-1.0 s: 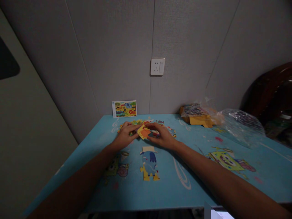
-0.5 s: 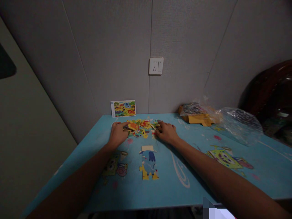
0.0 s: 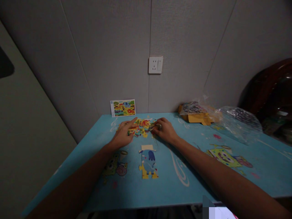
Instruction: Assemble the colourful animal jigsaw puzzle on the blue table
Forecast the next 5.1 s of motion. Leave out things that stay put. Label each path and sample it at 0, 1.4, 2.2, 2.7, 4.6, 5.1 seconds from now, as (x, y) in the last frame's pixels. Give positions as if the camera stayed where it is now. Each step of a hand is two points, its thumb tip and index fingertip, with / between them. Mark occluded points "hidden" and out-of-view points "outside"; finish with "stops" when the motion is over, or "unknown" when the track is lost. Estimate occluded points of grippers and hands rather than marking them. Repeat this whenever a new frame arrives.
yellow puzzle piece with dark blue patch: hidden (127, 129) (141, 122) (138, 125) hidden hidden
left hand: (130, 134)/(136, 118) (131, 130)/(130, 125) (140, 134)/(140, 124) (134, 127)/(135, 128) (128, 124)/(128, 120) (128, 124)/(128, 120)
right hand: (154, 129)/(154, 126) (144, 137)/(145, 127) (148, 138)/(141, 125) (149, 140)/(139, 130) unknown

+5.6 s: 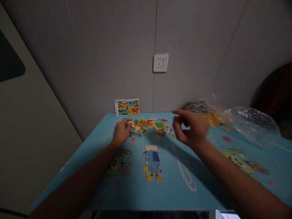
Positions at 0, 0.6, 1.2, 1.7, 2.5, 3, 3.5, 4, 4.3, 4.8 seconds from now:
green puzzle piece with cream edge: (160, 126) (156, 129) (149, 133) (148, 138) (140, 127) (135, 128) hidden hidden hidden hidden
cream and pink puzzle piece: hidden hidden hidden hidden hidden hidden (158, 132) (149, 132) stops
cream puzzle piece with olive treetop: hidden hidden hidden hidden (160, 129) (161, 129) (162, 120) (158, 122) (162, 126) hidden
left hand: (131, 123)/(132, 121) (142, 135)/(143, 124) (144, 137)/(148, 126) (146, 145)/(148, 129) (141, 133)/(137, 122) (137, 131)/(132, 125) (144, 138)/(146, 120) (147, 141)/(151, 132) (145, 137)/(147, 128) (144, 133)/(147, 125)
right hand: (172, 122)/(169, 116) (157, 133)/(158, 128) (153, 140)/(150, 126) (152, 145)/(148, 130) (160, 134)/(161, 124) (160, 134)/(161, 124) (162, 125)/(162, 117) (160, 127)/(159, 121) (162, 129)/(162, 128) (150, 133)/(154, 138)

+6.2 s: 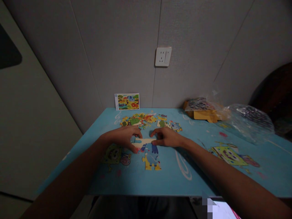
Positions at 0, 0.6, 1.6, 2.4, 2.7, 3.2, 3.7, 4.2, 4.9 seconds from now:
cream puzzle piece with olive treetop: (162, 123) (162, 123) (162, 123) (162, 123) (162, 123) (162, 123) (160, 125) (155, 119) (147, 125)
left hand: (136, 153)/(141, 140) (138, 153)/(138, 141) (141, 152)/(138, 141) (142, 150)/(139, 142) (142, 148)/(140, 142) (143, 146)/(140, 140) (123, 114)/(123, 114) unknown
right hand: (153, 145)/(151, 138) (153, 145)/(151, 138) (153, 143)/(152, 140) (153, 140)/(152, 140) (155, 138)/(153, 139) (154, 134)/(152, 135) (162, 127)/(162, 124) (156, 122)/(155, 113) (151, 126)/(150, 119)

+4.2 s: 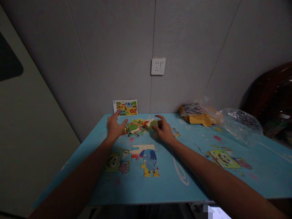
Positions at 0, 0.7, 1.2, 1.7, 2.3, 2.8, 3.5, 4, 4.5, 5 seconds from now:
green puzzle piece with cream edge: (133, 128) (134, 128) (136, 128) (147, 129) (152, 131) hidden hidden hidden hidden hidden
cream puzzle piece with olive treetop: (153, 124) (146, 130) (152, 131) hidden hidden hidden hidden hidden hidden hidden
yellow puzzle piece with dark blue patch: hidden hidden hidden hidden hidden (132, 126) (142, 128) (153, 130) hidden hidden
yellow and brown puzzle piece: hidden hidden hidden hidden hidden hidden hidden (133, 128) (132, 128) (142, 128)
right hand: (154, 127)/(153, 118) (150, 131)/(148, 123) (155, 131)/(154, 127) (150, 128)/(153, 133) (154, 130)/(155, 125) (150, 132)/(147, 127) (148, 134)/(143, 129) (155, 129)/(152, 129) (152, 130)/(150, 131) (149, 133)/(143, 126)

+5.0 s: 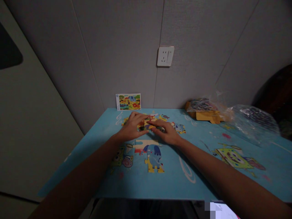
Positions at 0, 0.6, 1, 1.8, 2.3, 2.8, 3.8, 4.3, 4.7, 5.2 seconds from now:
cream, blue and green puzzle piece: hidden hidden hidden hidden hidden hidden (140, 125) (140, 125) (148, 125) (152, 126)
yellow and brown puzzle piece: (146, 124) (158, 125) hidden hidden hidden hidden hidden hidden hidden hidden
yellow and orange puzzle piece: hidden (139, 123) (145, 122) (156, 123) hidden hidden hidden hidden hidden hidden
yellow animal-patterned puzzle piece: hidden hidden hidden hidden (139, 124) (142, 121) (157, 125) (155, 126) hidden hidden
left hand: (147, 130)/(149, 115) (139, 128)/(139, 121) (144, 128)/(145, 119) (141, 126)/(141, 115) (141, 128)/(139, 115) (141, 127)/(142, 114) (138, 127)/(139, 121) (139, 129)/(138, 119) (148, 131)/(149, 117) (145, 128)/(151, 118)
right hand: (153, 129)/(147, 122) (159, 126)/(157, 124) (153, 131)/(148, 119) (156, 124)/(155, 119) (159, 120)/(158, 125) (156, 124)/(154, 117) (163, 122)/(162, 122) (157, 124)/(155, 123) (153, 126)/(154, 131) (155, 123)/(155, 127)

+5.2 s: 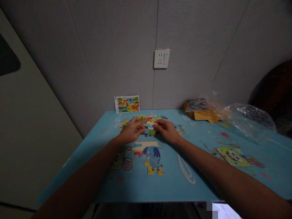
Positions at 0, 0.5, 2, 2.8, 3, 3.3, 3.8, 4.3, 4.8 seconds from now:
cream, blue and green puzzle piece: (151, 128) (151, 131) (163, 150) (162, 150) (162, 151) (162, 151) (163, 152) stops
blue elephant puzzle section: (153, 159) (153, 159) (149, 160) (147, 161) stops
left hand: (144, 130)/(150, 120) (145, 129)/(148, 124) (152, 152)/(155, 149) (151, 147)/(153, 146) (151, 147)/(152, 146) (151, 149)/(155, 147) (152, 149)/(156, 147) (141, 131)/(142, 133) (128, 131)/(127, 125)
right hand: (153, 125)/(154, 128) (154, 126)/(153, 129) (163, 143)/(169, 146) (162, 145)/(171, 146) (162, 145)/(171, 146) (161, 145)/(170, 146) (160, 147)/(165, 144) (153, 158)/(152, 151) (154, 142)/(157, 144)

